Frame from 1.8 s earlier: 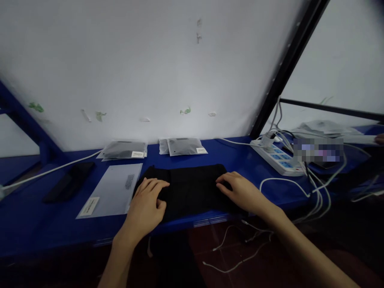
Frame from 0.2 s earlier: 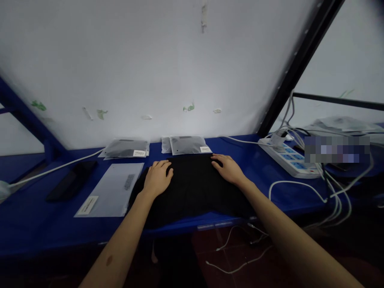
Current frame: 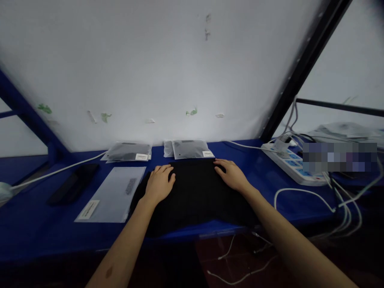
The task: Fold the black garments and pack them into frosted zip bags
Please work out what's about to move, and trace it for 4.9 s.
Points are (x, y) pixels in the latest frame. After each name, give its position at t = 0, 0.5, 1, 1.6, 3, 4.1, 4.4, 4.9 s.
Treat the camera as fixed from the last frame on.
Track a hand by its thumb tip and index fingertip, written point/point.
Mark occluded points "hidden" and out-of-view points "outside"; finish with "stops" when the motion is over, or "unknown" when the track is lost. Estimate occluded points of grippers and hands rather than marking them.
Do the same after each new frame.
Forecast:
left hand: (174, 174)/(175, 169) (173, 174)/(174, 168) (170, 164)/(169, 161) (169, 165)/(170, 163) (168, 161)/(168, 158) (174, 170)/(174, 171) stops
right hand: (216, 167)/(213, 164) (216, 168)/(213, 164) (216, 169)/(212, 164) (217, 158)/(216, 157) (222, 156)/(221, 154) (213, 166)/(217, 169) stops

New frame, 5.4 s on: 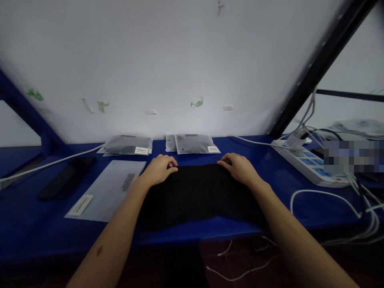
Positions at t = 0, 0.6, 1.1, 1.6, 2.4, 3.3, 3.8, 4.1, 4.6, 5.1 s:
black garment: (199, 193) (198, 192) (197, 194) (193, 199) (188, 184) (192, 184) (191, 185) (189, 184) (191, 183) (188, 187)
left hand: (176, 169)/(177, 169) (176, 169)/(176, 168) (160, 213)/(164, 209) (143, 240)/(148, 229) (144, 173)/(147, 170) (164, 194)/(161, 187) (159, 194)/(163, 187) (198, 211)/(200, 201) (206, 215)/(200, 205) (212, 222)/(205, 207)
right hand: (218, 163)/(221, 164) (218, 162)/(220, 164) (237, 185)/(236, 186) (266, 228)/(256, 225) (229, 162)/(225, 161) (230, 168)/(229, 167) (232, 167)/(231, 164) (232, 168)/(229, 165) (238, 159)/(232, 157) (228, 151)/(224, 145)

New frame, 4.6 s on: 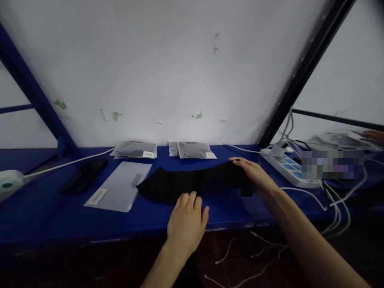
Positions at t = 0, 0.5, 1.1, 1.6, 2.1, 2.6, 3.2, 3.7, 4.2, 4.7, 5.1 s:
black garment: (193, 182) (191, 184) (170, 187) (204, 191) (205, 195) (204, 194) (204, 195) (219, 204) (189, 201) (172, 194) (171, 195)
frosted zip bag: (120, 186) (120, 186) (120, 186) (120, 186) (120, 186) (120, 186) (153, 177) (157, 179) (156, 179) (155, 174) (157, 171)
left hand: (206, 207)/(201, 200) (211, 213)/(205, 201) (208, 215)/(206, 202) (197, 205)/(198, 213) (194, 208)/(198, 209) (176, 197)/(180, 198) (156, 191)/(161, 189) (159, 193)/(162, 193) (160, 192)/(163, 192) (157, 186)/(159, 187) (154, 176)/(154, 177)
right hand: (232, 162)/(227, 160) (223, 154)/(220, 150) (167, 179)/(159, 170) (202, 177)/(201, 167) (206, 174)/(209, 172) (207, 175)/(208, 173) (208, 175)/(207, 173) (211, 184)/(204, 181) (187, 183)/(181, 178) (169, 190)/(166, 193) (164, 199)/(163, 200)

